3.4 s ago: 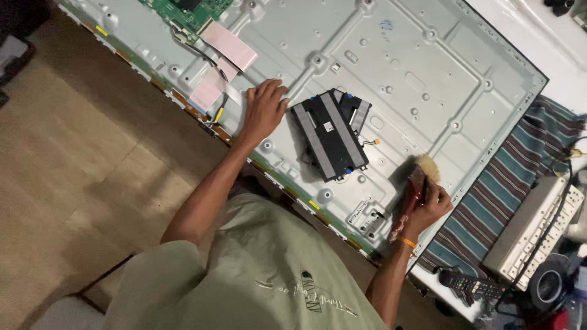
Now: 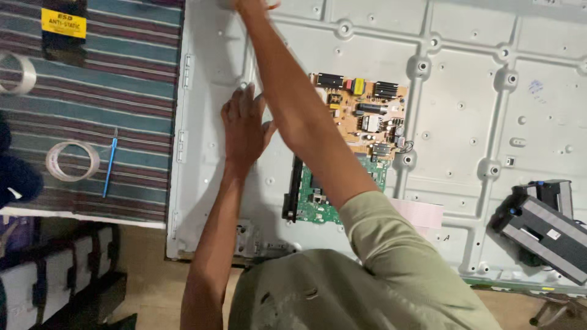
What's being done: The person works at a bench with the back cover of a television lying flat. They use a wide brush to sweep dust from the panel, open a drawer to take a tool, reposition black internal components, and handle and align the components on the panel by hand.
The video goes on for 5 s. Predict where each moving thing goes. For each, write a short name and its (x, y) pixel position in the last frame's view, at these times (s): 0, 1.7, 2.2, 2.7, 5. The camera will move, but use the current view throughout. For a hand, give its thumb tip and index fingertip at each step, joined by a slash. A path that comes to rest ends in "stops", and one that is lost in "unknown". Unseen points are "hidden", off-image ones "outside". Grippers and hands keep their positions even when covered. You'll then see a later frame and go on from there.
wide brush with red handle: hidden (233, 145) (186, 235) (241, 154) hidden
left hand: (276, 120)/(261, 94) (79, 201)/(92, 171) (129, 262)/(140, 245) (134, 248)/(145, 231) (425, 249)/(423, 239)
right hand: (351, 18)/(357, 14) (241, 122)/(231, 116) (204, 191)/(183, 183) (255, 138)/(262, 131) unknown

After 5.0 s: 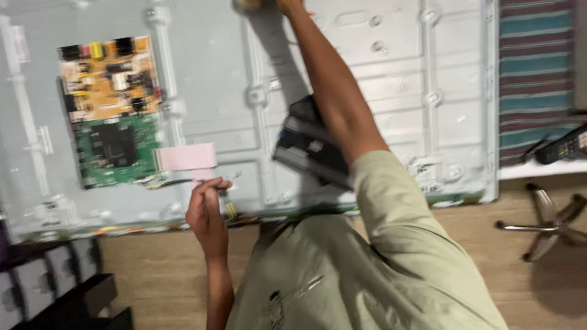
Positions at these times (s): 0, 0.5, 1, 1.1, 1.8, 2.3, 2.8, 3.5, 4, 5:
wide brush with red handle: hidden hidden (526, 118) (516, 197) (448, 158) (402, 198) (478, 135) (459, 143) (459, 143) (474, 62)
black speaker module with white label: (312, 153) (312, 153) (312, 153) (312, 153) (312, 153) (312, 153) (312, 153) (330, 149) (413, 136) (253, 165)
left hand: (209, 193)/(219, 184) (224, 206)/(234, 202) (248, 162)/(257, 159) (248, 156)/(258, 154) (232, 194)/(245, 192) (229, 213)/(242, 209) (269, 205)/(280, 202) (282, 207)/(291, 201) (354, 166)/(333, 134) (234, 164)/(233, 145)

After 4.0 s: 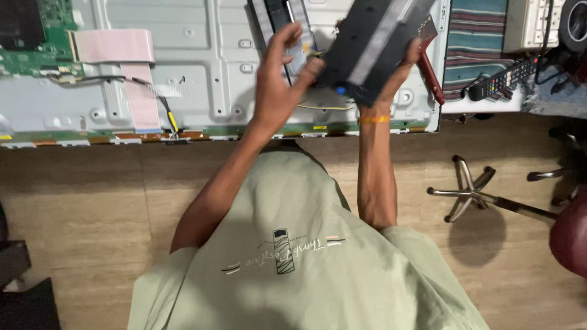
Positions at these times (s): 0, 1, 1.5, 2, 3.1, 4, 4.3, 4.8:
wide brush with red handle: (425, 57) outside outside (230, 26) (405, 68) (315, 14) (308, 48) (362, 29)
black speaker module with white label: (374, 44) (206, 63) (192, 76) (217, 85) (199, 74) stops
black speaker module with grey strips: (280, 27) (280, 27) (280, 27) (280, 27) (290, 46) (231, 61) (213, 67) (273, 84)
left hand: (315, 68)/(295, 32) (179, 68)/(178, 52) (166, 77)/(173, 67) (183, 71)/(186, 53) (329, 49)/(299, 4) (194, 70)/(228, 49) (182, 74)/(212, 50) (249, 75)/(276, 55)
right hand: (421, 43)/(380, 10) outside outside (230, 3)/(203, 1) (398, 68)/(409, 52) (284, 1)/outside (302, 66)/(309, 48) (359, 31)/(374, 13)

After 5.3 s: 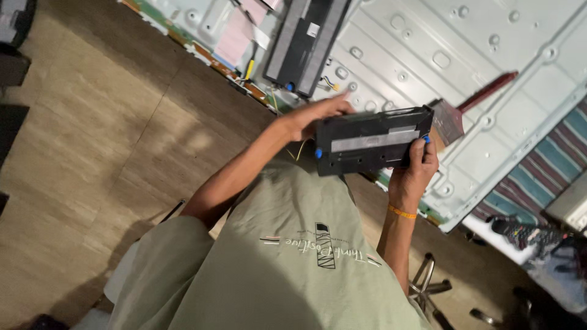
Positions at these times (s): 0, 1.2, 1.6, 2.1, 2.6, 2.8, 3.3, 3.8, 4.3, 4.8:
black speaker module with grey strips: (374, 140) (409, 198) (352, 161) (202, 144) (81, 31) (95, 15) outside outside outside (167, 2)
left hand: (352, 90)/(363, 119) (358, 188)/(368, 146) (325, 137)/(347, 125) (208, 142)/(239, 101) (65, 29)/(85, 22) (78, 13)/(90, 16) outside (142, 2)/outside outside outside
right hand: (422, 138)/(417, 133) (404, 235)/(433, 241) (318, 212)/(321, 199) (277, 152)/(282, 123) (198, 66)/(204, 43) (206, 64)/(212, 49) (232, 68)/(246, 59) (240, 66)/(256, 59) (232, 62)/(251, 59) (233, 70)/(247, 67)

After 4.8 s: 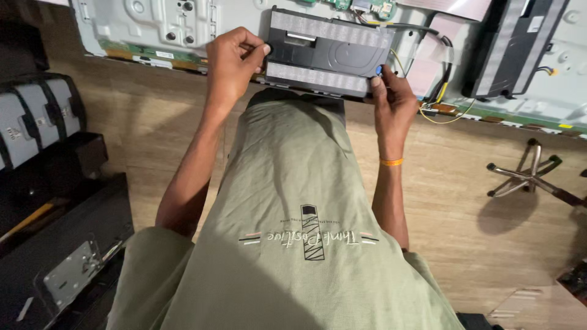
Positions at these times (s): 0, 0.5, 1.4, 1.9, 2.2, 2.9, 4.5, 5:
black speaker module with white label: (518, 44) (518, 44) (518, 44) (518, 44) (518, 44) (482, 28) outside hidden
black speaker module with grey strips: (328, 55) (334, 55) (303, 32) (518, 167) (559, 194) (560, 124) outside (540, 85)
left hand: (266, 45)/(262, 48) (267, 46)/(265, 50) outside (449, 24)/(438, 27) (455, 91)/(491, 51) (441, 92)/(463, 56) outside unknown
right hand: (376, 79)/(383, 66) (400, 71)/(393, 68) (327, 125)/(327, 113) (521, 195)/(531, 169) (563, 220)/(576, 192) (562, 141)/(558, 125) (580, 29)/(572, 10) (542, 107)/(537, 103)

